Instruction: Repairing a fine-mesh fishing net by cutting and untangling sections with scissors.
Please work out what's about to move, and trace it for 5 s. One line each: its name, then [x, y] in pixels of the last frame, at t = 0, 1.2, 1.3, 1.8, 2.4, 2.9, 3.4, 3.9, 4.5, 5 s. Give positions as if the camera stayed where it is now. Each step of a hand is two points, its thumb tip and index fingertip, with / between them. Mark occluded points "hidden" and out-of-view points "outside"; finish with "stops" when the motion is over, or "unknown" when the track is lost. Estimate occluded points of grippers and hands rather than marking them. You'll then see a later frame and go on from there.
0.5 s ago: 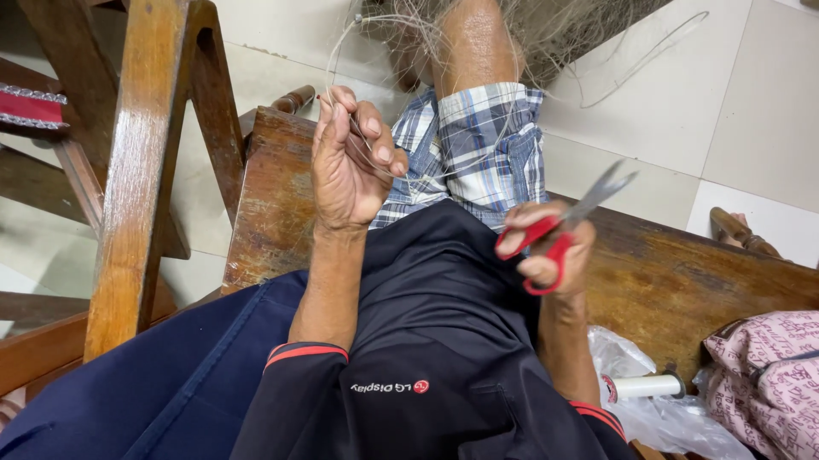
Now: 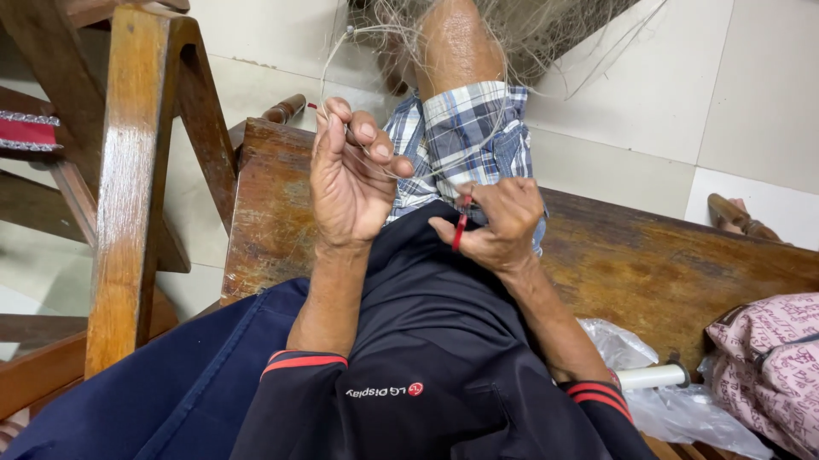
red-handled scissors: [462, 217] [458, 180] [457, 179] [457, 179] [476, 198] [528, 208] [504, 216] [509, 212] [583, 151] [581, 128]
fishing net edge with pale cord: [330, 112] [350, 120] [349, 119] [350, 121] [340, 121] [341, 125] [342, 122] [347, 123] [349, 121] [355, 124]
left hand: [336, 123]/[346, 117] [348, 123]/[359, 115] [347, 123]/[358, 117] [347, 124]/[358, 119] [339, 126]/[350, 120] [342, 129]/[354, 127] [336, 129]/[354, 125] [340, 129]/[359, 127] [343, 127]/[362, 125] [350, 127]/[369, 126]
right hand: [429, 223]/[460, 194] [421, 177]/[457, 148] [420, 175]/[456, 147] [417, 173]/[453, 154] [435, 194]/[468, 164] [467, 214]/[493, 183] [461, 226]/[482, 198] [467, 228]/[485, 201] [515, 155]/[536, 136] [513, 132]/[545, 110]

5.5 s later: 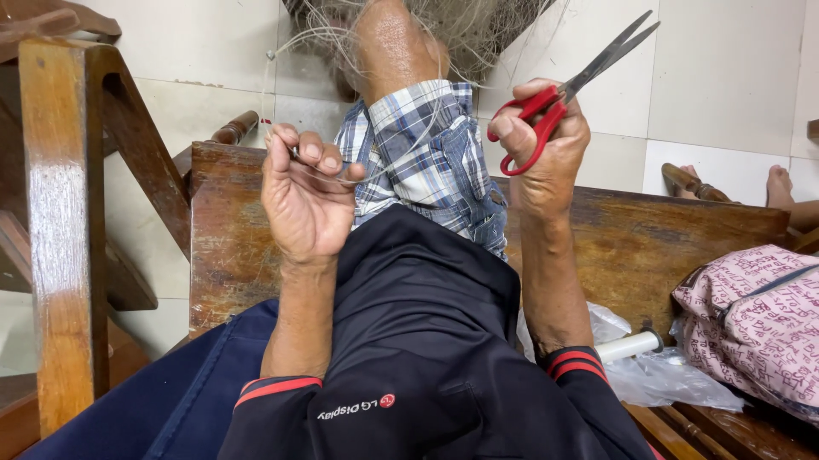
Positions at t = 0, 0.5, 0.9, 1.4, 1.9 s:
red-handled scissors: [562, 96] [547, 130] [508, 164] [518, 200] [486, 95]
fishing net edge with pale cord: [282, 139] [300, 140] [313, 145] stops
left hand: [276, 142]/[294, 141] [297, 142]/[312, 143] [311, 144]/[325, 146] stops
right hand: [496, 118]/[518, 94] [485, 149]/[509, 125] [461, 185]/[481, 159] [504, 235]/[502, 213] [453, 108]/[453, 93]

